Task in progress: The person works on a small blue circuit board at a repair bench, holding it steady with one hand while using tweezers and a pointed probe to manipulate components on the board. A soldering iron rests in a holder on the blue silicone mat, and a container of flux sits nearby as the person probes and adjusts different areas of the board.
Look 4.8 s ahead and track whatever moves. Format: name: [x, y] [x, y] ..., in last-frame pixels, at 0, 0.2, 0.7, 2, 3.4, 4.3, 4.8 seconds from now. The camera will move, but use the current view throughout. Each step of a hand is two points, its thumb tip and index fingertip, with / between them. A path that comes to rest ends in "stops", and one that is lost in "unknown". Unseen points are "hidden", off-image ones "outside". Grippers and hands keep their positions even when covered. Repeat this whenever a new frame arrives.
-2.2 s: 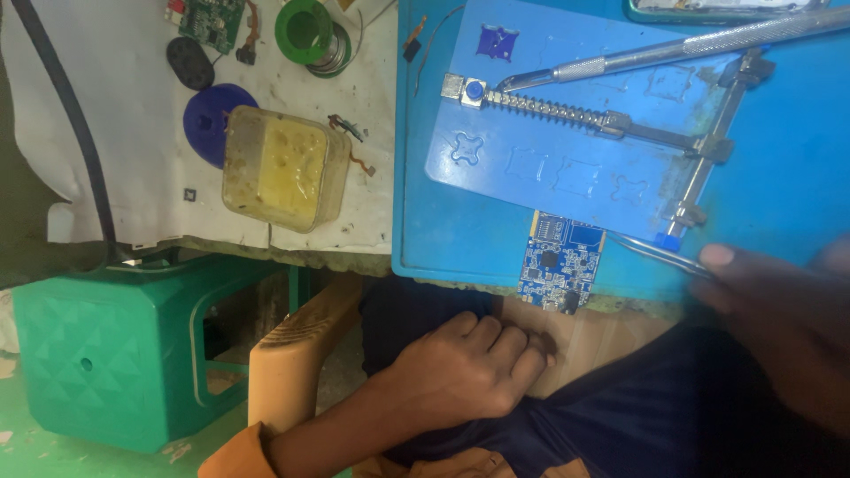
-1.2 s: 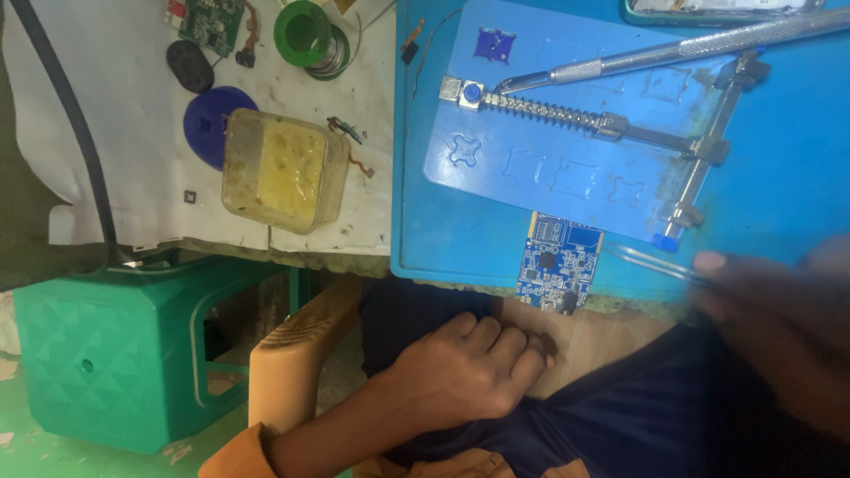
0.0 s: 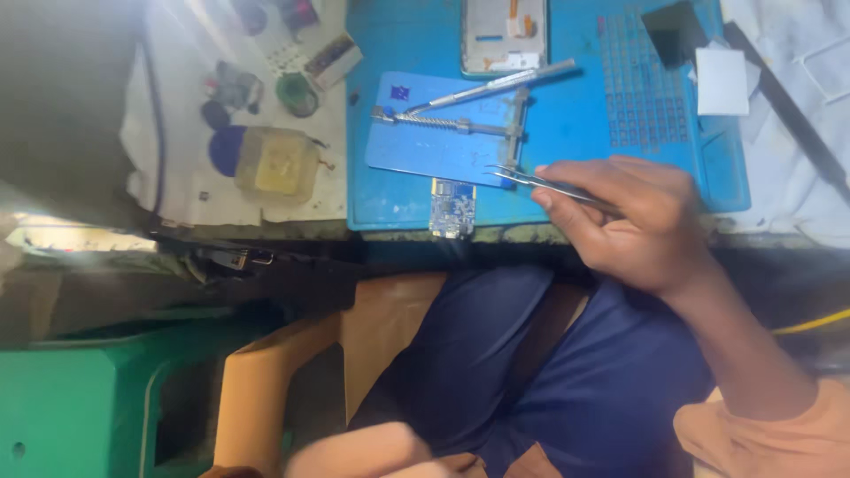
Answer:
curved metal tweezers: [564, 190] [566, 186] [584, 153] [583, 98] [602, 378] [590, 358] [570, 334]
left hand: [464, 464]/[437, 468] [455, 459]/[418, 470] [491, 448]/[529, 440] [506, 358]/[540, 346] [460, 280]/[462, 275] [451, 296]/[448, 265] [460, 295]/[455, 261]
right hand: [543, 197]/[550, 176] [547, 191]/[554, 169] [571, 164]/[577, 134] [577, 122]/[581, 94] [617, 361]/[632, 377] [614, 361]/[634, 380] [586, 337]/[606, 352]

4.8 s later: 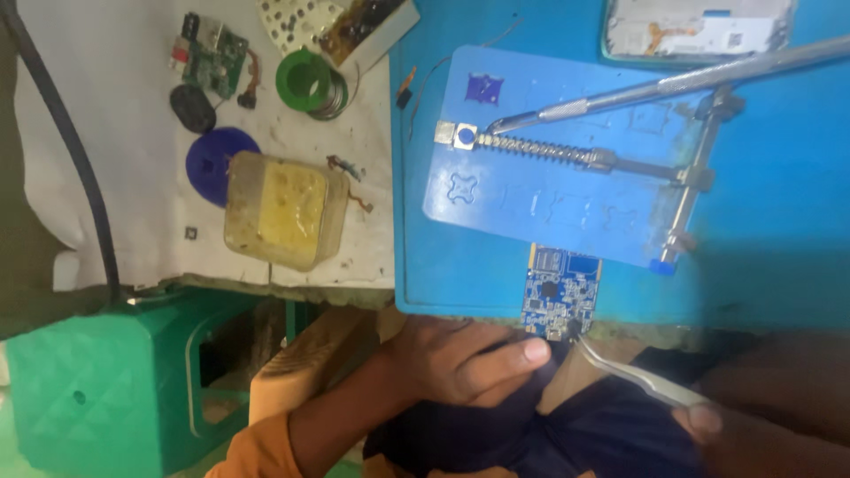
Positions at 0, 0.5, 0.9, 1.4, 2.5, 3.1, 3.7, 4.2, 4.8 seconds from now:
curved metal tweezers: [667, 390] [660, 381] [659, 381] [669, 386] [637, 460] [671, 420] [709, 376] [677, 389] [673, 383]
left hand: [536, 351]/[545, 340] [532, 347]/[539, 339] [532, 345]/[549, 343] [519, 342]/[536, 343] [520, 328]/[509, 313] [518, 324]/[510, 316] [524, 329]/[514, 321] [517, 334]/[519, 330] [522, 336]/[535, 342]
right hand: [692, 408]/[712, 422] [672, 418]/[680, 397] [667, 416]/[675, 394] [679, 422]/[695, 399] [719, 456]/[725, 427] outside/[732, 448] [727, 470]/[734, 430] [719, 445]/[724, 403] [706, 417]/[715, 387]

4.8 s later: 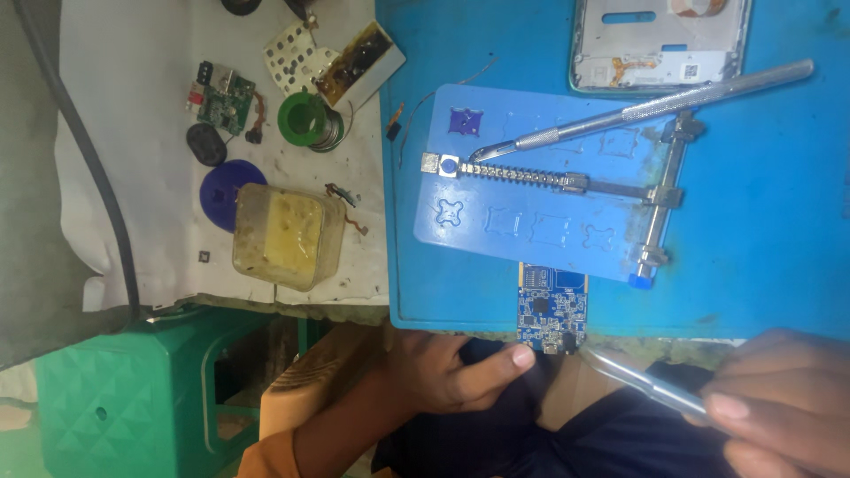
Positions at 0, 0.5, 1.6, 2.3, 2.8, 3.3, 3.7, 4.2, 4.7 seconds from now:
curved metal tweezers: [675, 397] [700, 386] [717, 367] [710, 360] [698, 344] [693, 345] [690, 355] [692, 352] [696, 345]
right hand: [711, 432]/[714, 401] [739, 417]/[742, 382] [765, 397]/[754, 353] [766, 386]/[747, 349] [779, 380]/[741, 344] [781, 392]/[733, 346] [763, 399]/[731, 354] [744, 399]/[733, 351] [742, 382]/[739, 335]

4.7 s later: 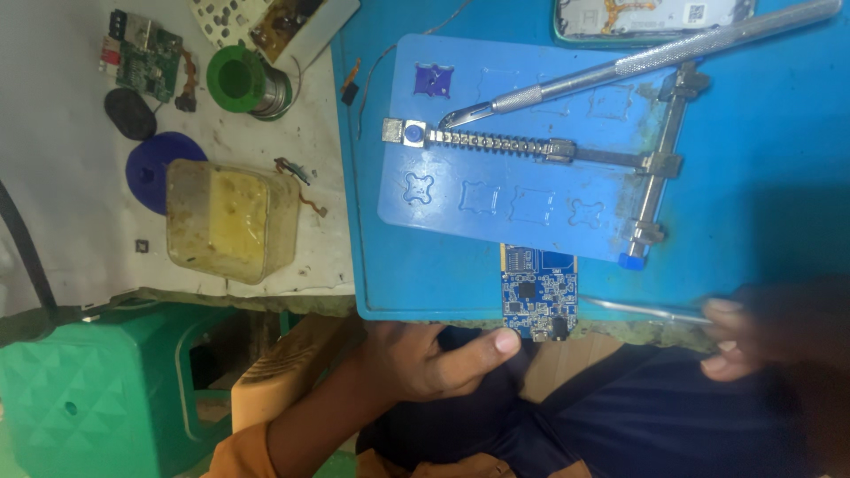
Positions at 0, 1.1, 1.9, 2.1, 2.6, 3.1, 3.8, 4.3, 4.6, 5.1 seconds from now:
curved metal tweezers: [680, 316] outside stops
small blue circuit board: [539, 289] [539, 289] [539, 289] [539, 289] [566, 345] [759, 252] [704, 239] [728, 216] [715, 224] [711, 219]
silver craft knife probe: [637, 64] [637, 64] [815, 283] [717, 310] [659, 381] outside outside outside outside outside
left hand: [498, 328]/[512, 339] [494, 307]/[486, 280] [501, 262]/[535, 229] [498, 246]/[519, 183] [499, 231]/[514, 149] [567, 324]/[626, 292] [604, 343]/[656, 335] [670, 376]/[692, 303] [649, 370]/[699, 321] [654, 368]/[702, 331]
right hand: [723, 350]/[722, 304] [770, 281]/[789, 264] [782, 235]/[758, 179] [604, 374]/[638, 311] [594, 414]/[567, 376] [725, 420]/[730, 386] outside/[843, 452] [805, 361]/[829, 350] [773, 349]/[795, 298] [763, 327]/[783, 281]

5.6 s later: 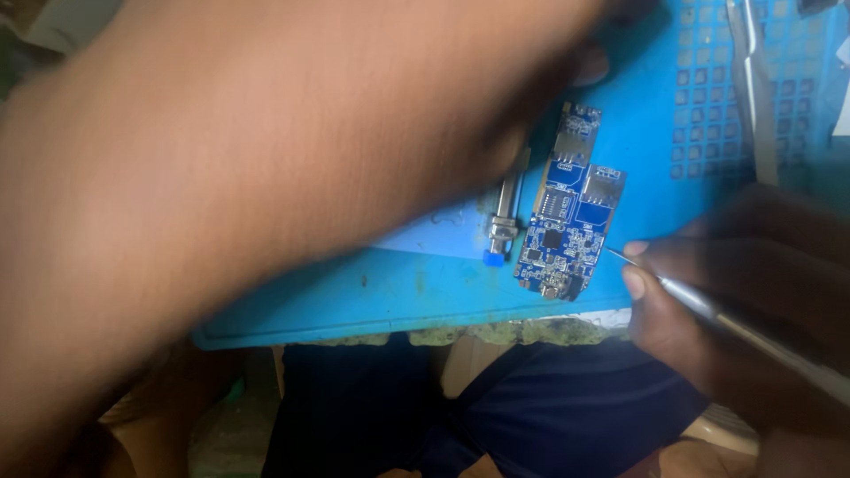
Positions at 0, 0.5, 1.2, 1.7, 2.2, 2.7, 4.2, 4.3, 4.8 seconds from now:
silver craft knife probe: [737, 329] [727, 326] [726, 341] [724, 361] [722, 353] [727, 346] [723, 366] stops
left hand: [491, 57]/[518, 11] [540, 95]/[552, 58] [567, 111]/[580, 90] [576, 120]/[604, 43] [559, 147]/[612, 115] [558, 146]/[613, 111] [560, 145]/[603, 112] stops
right hand: [627, 285]/[646, 271] [621, 295]/[644, 271] [602, 277]/[613, 247] [641, 330]/[645, 297] [625, 320]/[627, 283] [612, 315]/[606, 261] [636, 331]/[634, 289] [625, 336]/[626, 307] [616, 336]/[626, 316]

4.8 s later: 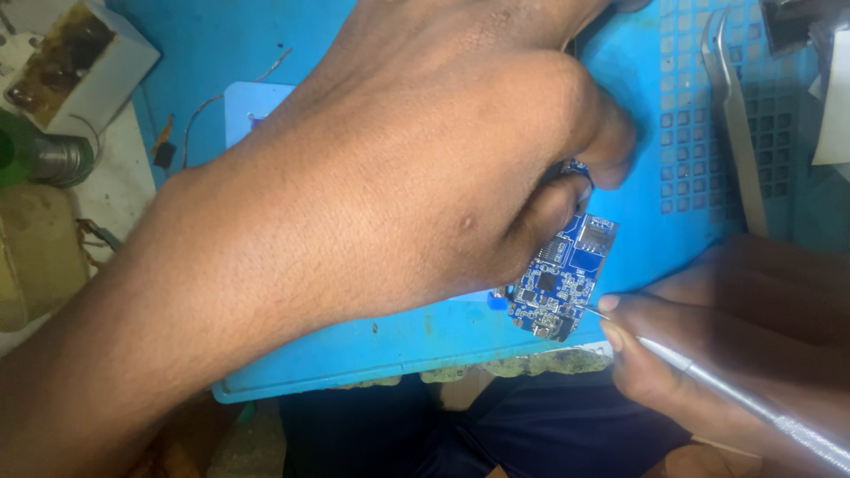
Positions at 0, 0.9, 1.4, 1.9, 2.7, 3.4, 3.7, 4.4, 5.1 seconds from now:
small blue circuit board: [567, 254] [574, 252] [571, 252] [575, 253] [592, 241] [589, 240] [582, 245] [589, 238] [588, 240]
silver craft knife probe: [720, 385] [739, 374] [734, 380] [750, 355] [689, 363] [727, 374] [691, 331] [703, 368] [601, 324]
left hand: [555, 191]/[594, 166] [551, 195]/[601, 177] [553, 195]/[595, 179] [557, 199]/[612, 166] [577, 192]/[603, 132] [576, 194]/[599, 139] [557, 245]/[593, 134] [548, 203]/[572, 143] [550, 201]/[577, 141]
right hand: [618, 356]/[626, 336] [631, 337]/[634, 293] [638, 348]/[641, 316] [628, 312]/[633, 302] [629, 319]/[634, 291] [648, 378]/[644, 311] [694, 342]/[641, 273] [646, 390]/[649, 327] [646, 408]/[616, 331]

